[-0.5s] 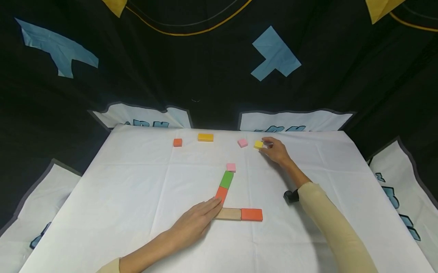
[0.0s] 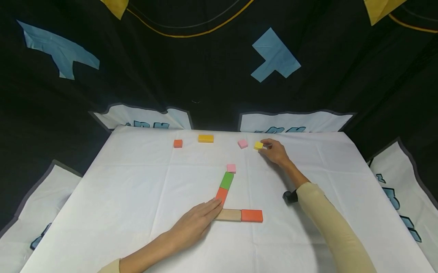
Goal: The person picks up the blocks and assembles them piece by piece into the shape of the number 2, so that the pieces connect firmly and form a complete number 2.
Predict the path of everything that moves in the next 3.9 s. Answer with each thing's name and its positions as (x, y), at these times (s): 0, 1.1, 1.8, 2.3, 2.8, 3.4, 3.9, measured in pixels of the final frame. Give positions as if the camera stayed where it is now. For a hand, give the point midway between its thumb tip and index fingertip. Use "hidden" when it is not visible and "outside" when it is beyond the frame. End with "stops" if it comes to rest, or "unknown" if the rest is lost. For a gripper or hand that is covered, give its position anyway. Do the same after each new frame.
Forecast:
small yellow square block: (259, 146) (250, 147) (236, 152) (231, 156) (229, 158) stops
right hand: (255, 145) (247, 147) (233, 151) (228, 156) (226, 158) stops

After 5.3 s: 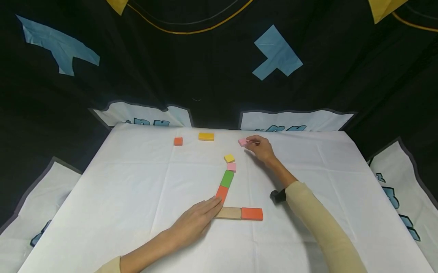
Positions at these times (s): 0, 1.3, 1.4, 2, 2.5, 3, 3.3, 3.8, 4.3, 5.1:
small pink square block: (243, 142) (243, 142) (242, 143) (239, 145) (233, 145) (231, 147) (230, 148) (228, 149) stops
right hand: (240, 142) (238, 142) (237, 143) (234, 144) (228, 144) (226, 146) (226, 147) (224, 148) stops

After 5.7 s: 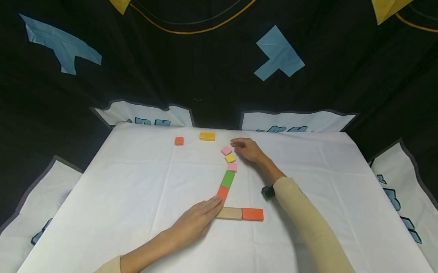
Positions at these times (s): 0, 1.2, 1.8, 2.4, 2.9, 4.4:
left hand: (213, 210) (213, 210) (214, 205) (203, 165) (199, 145) (202, 135)
right hand: (227, 145) (219, 159) stops

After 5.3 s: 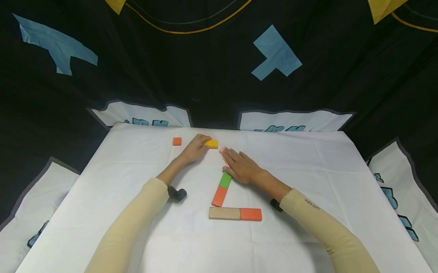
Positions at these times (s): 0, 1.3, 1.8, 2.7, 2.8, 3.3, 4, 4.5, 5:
small orange square block: (177, 141) (177, 141) (177, 141) (177, 141) (177, 141) (177, 141) (178, 141) (185, 141) (195, 144)
left hand: (204, 142) (207, 145) (206, 144) (178, 134) (175, 135) (173, 139) (174, 140) (182, 141) (192, 143)

